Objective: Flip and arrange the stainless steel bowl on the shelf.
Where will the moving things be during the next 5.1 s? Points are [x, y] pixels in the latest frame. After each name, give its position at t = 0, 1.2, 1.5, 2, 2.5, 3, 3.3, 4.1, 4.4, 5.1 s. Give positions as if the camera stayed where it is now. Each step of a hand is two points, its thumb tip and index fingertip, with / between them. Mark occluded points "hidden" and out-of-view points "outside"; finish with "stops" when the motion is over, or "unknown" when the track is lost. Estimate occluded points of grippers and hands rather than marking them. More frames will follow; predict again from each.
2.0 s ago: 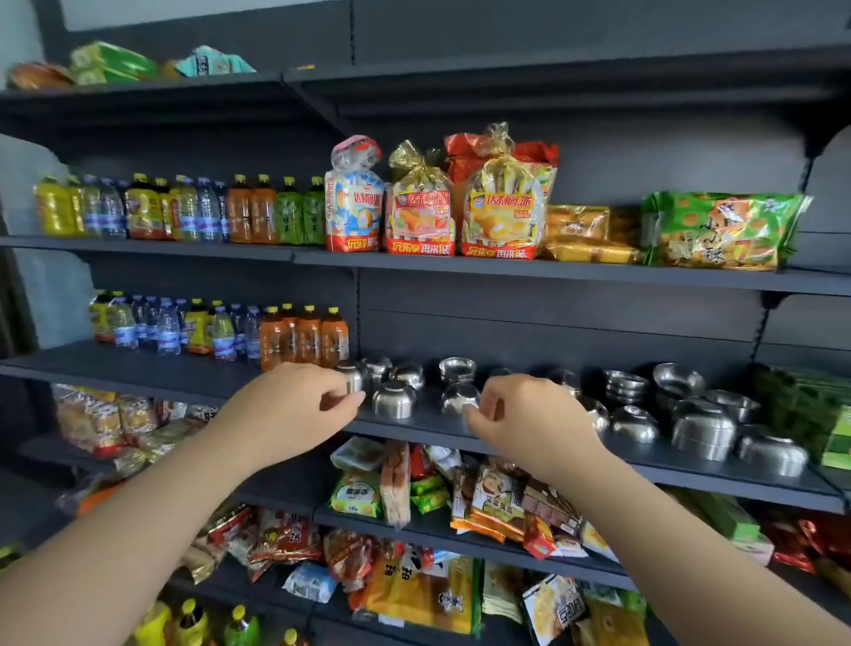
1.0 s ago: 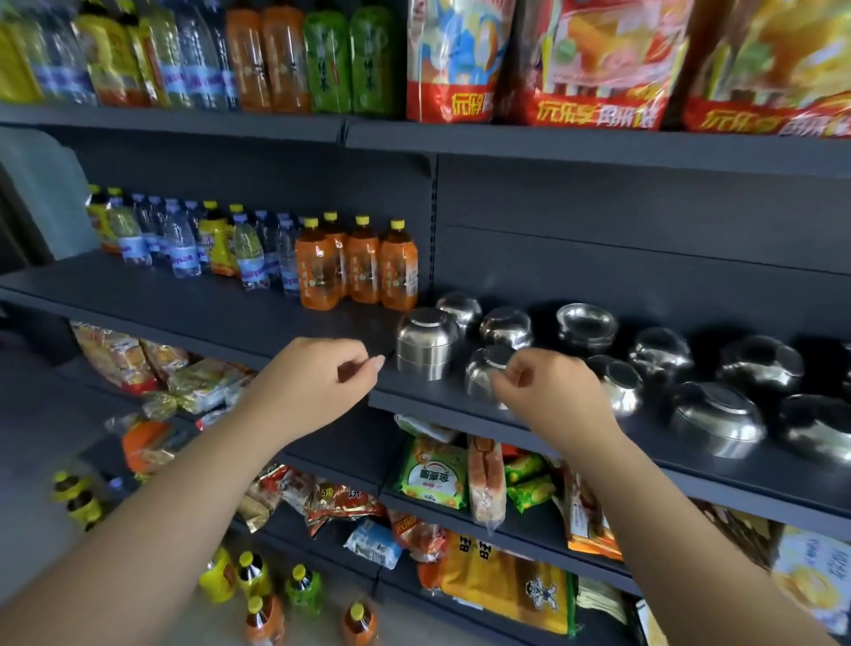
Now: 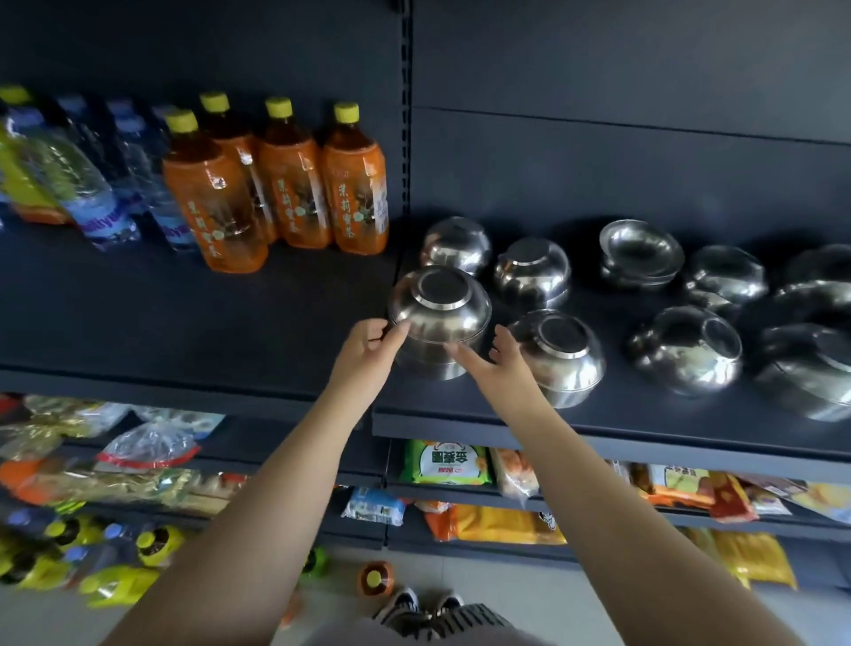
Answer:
left hand: [417, 314]/[404, 336] [392, 299]/[407, 304] [417, 309]/[421, 311] [453, 336]/[419, 335] [450, 354]/[444, 329] [464, 324]/[404, 288] [453, 310]/[406, 288] [421, 209]/[428, 224] [439, 210]/[441, 232] [438, 225]/[442, 261]
right hand: [447, 338]/[495, 318] [484, 302]/[469, 303] [482, 321]/[462, 319] [473, 311]/[474, 294] [476, 313]/[496, 291] [455, 322]/[492, 290] [461, 331]/[494, 296] [491, 233]/[496, 254] [476, 215]/[481, 245] [461, 227]/[462, 246]

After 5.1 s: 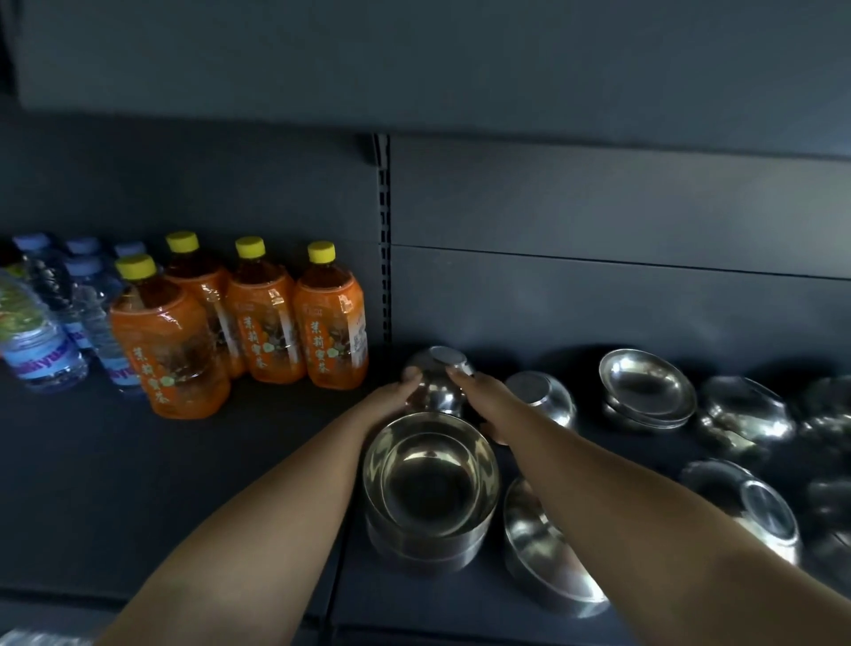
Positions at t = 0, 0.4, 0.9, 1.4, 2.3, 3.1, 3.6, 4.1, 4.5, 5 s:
left hand: [421, 364]/[426, 400] [405, 360]/[413, 377] [401, 368]/[419, 369] [405, 366]/[381, 392] [407, 364]/[416, 365] [441, 395]/[431, 379] [432, 362]/[396, 337] [413, 341]/[409, 355] [402, 345]/[406, 355] [402, 380]/[379, 366]
right hand: [447, 364]/[449, 380] [446, 349]/[467, 363] [441, 380]/[453, 387] [425, 373]/[462, 361] [446, 358]/[451, 398] [456, 353]/[457, 373] [456, 356]/[461, 361] [470, 362]/[470, 367] [468, 358]/[465, 364] [470, 370]/[467, 361]

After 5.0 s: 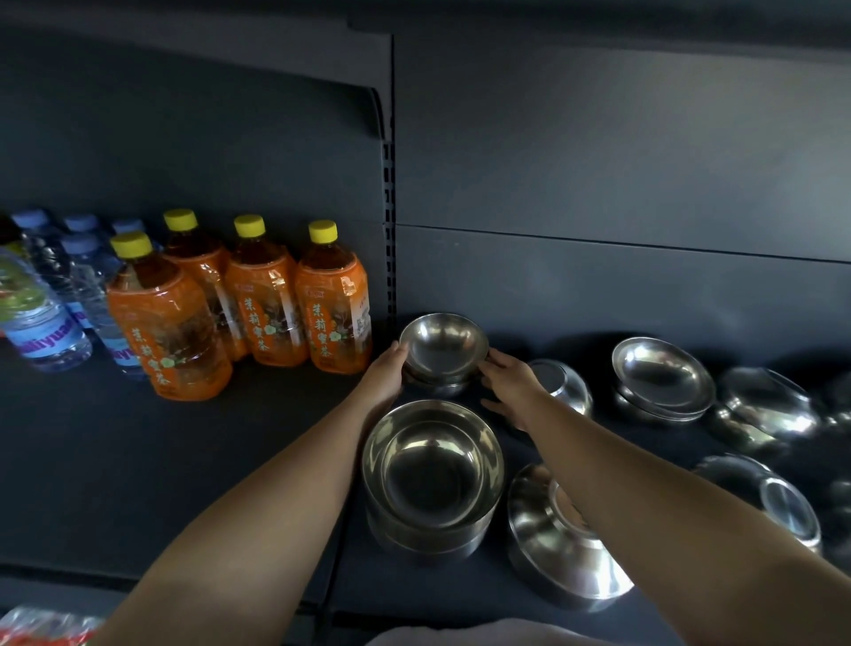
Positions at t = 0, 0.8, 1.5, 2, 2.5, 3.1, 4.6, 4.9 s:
stack of small steel bowls: [443, 352] [433, 356] [425, 352] stops
stack of wide steel bowls: [564, 537] [564, 537] [564, 537] [564, 537] [564, 537] [575, 521] [622, 541] [622, 541]
left hand: [406, 366]/[383, 350] [403, 330]/[392, 338] [393, 325]/[386, 327] [519, 335]/[528, 372] [576, 517]/[597, 563] [557, 526]/[523, 511] [584, 493]/[544, 466] [578, 435]/[576, 431]
right hand: [477, 357]/[474, 347] [461, 349]/[459, 349] [483, 355]/[485, 355] [565, 404]/[565, 417] [584, 499]/[611, 467] [619, 515]/[614, 473] [686, 544]/[672, 521] [682, 463]/[665, 454]

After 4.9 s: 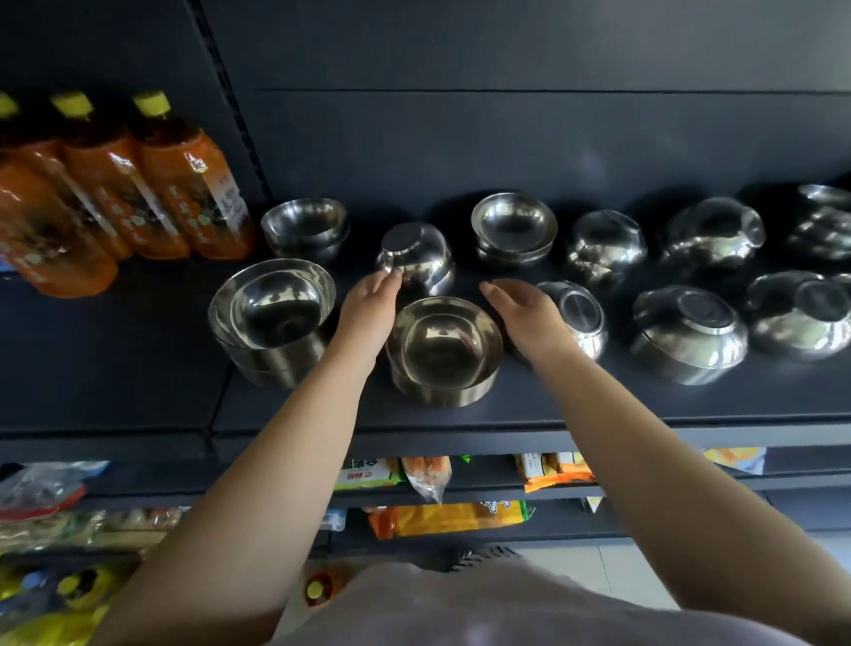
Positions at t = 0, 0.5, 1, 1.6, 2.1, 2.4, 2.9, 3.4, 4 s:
stack of small steel bowls: [416, 258] [419, 258] [422, 258] [419, 258] [421, 228] [427, 233] [416, 235] [395, 237] [409, 245]
left hand: [397, 267]/[407, 268] [387, 231]/[379, 261] [403, 238]/[384, 263] [396, 228]/[389, 263] [371, 203]/[389, 211] [393, 192]/[409, 203] [407, 192]/[397, 200] [440, 244]/[412, 237] [422, 217]/[399, 218]
right hand: [483, 280]/[487, 280] [419, 215]/[433, 250] [429, 224]/[441, 256] [420, 222]/[440, 253] [443, 208]/[441, 234] [453, 208]/[449, 240] [456, 202]/[447, 222] [458, 210]/[442, 244] [454, 211]/[440, 239]

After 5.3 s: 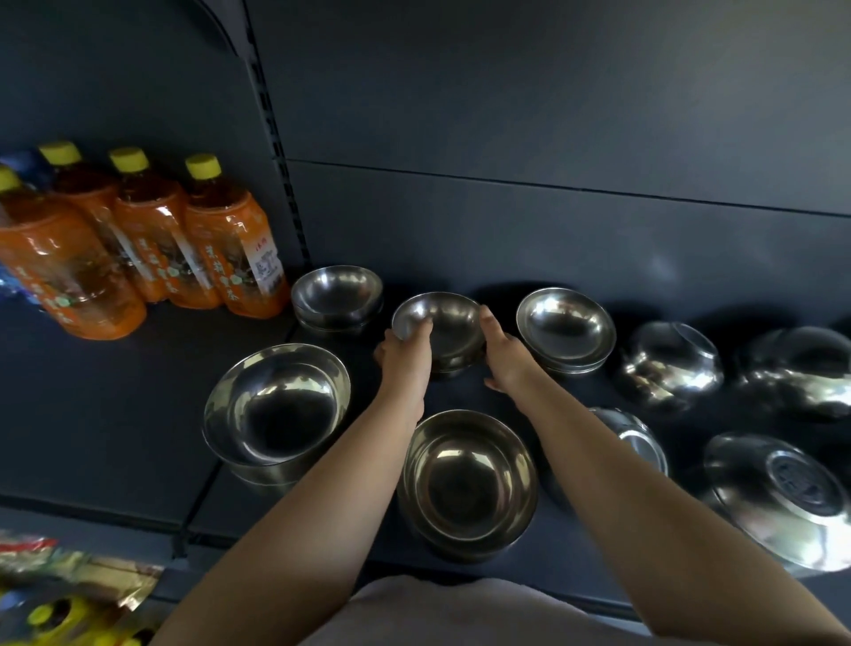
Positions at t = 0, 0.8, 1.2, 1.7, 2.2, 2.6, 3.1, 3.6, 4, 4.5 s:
stack of small steel bowls: [440, 332] [444, 312] [434, 309] stops
stack of rounded steel bowls: [626, 442] [626, 442] [626, 442] [629, 475] [626, 474] [620, 472] [642, 473] [656, 476] [650, 467] [661, 471]
left hand: [423, 317]/[396, 326] [425, 294]/[397, 304] [488, 302]/[506, 299] [607, 438]/[591, 423] [580, 451]/[588, 465] [580, 453]/[597, 474] [598, 434]/[617, 450] [662, 449]/[663, 461] [699, 501]/[630, 491] [705, 527]/[646, 435]
right hand: [482, 306]/[478, 334] [490, 289]/[488, 315] [585, 318]/[572, 337] [630, 426]/[636, 427] [626, 427]/[622, 434] [627, 412]/[621, 444] [673, 429]/[642, 461] [703, 433]/[655, 444] [702, 458]/[656, 461] [698, 485]/[683, 438]

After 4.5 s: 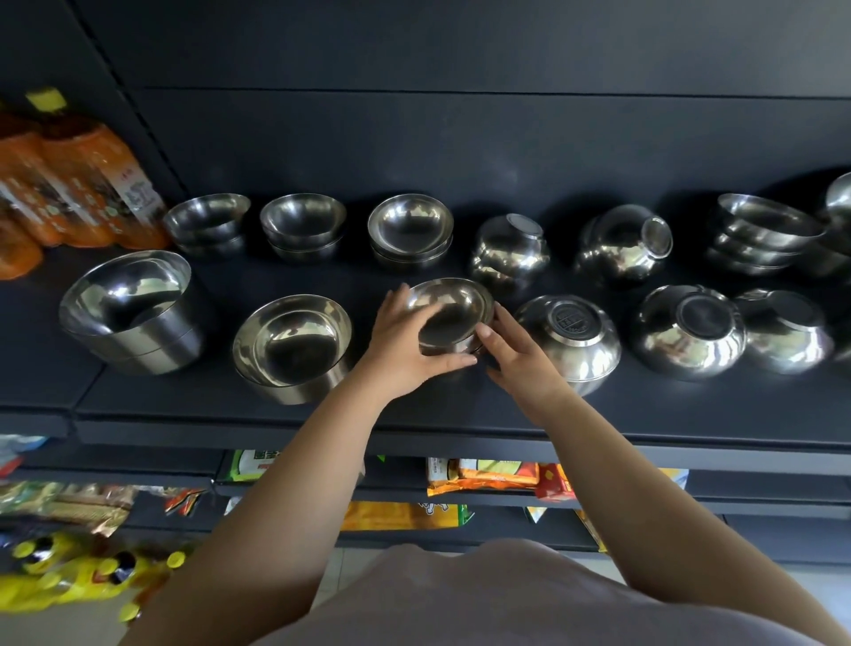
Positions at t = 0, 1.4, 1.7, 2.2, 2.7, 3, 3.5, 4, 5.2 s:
stack of shallow steel bowls: [410, 230] [410, 230] [410, 230] [410, 230] [410, 230] [414, 228] [413, 226] [413, 221] [398, 217]
left hand: [470, 352]/[443, 295] [413, 291]/[391, 304] [393, 270]/[383, 272] [357, 211]/[365, 235] [372, 205]/[366, 222] [374, 197]/[374, 214] [375, 196]/[385, 217] [379, 200]/[392, 220] [543, 270]/[556, 306]
right hand: [472, 324]/[487, 300] [482, 315]/[479, 319] [491, 279]/[487, 286] [461, 207]/[465, 247] [444, 197]/[443, 212] [440, 184]/[438, 209] [435, 187]/[435, 214] [435, 180]/[433, 207] [586, 322]/[593, 315]

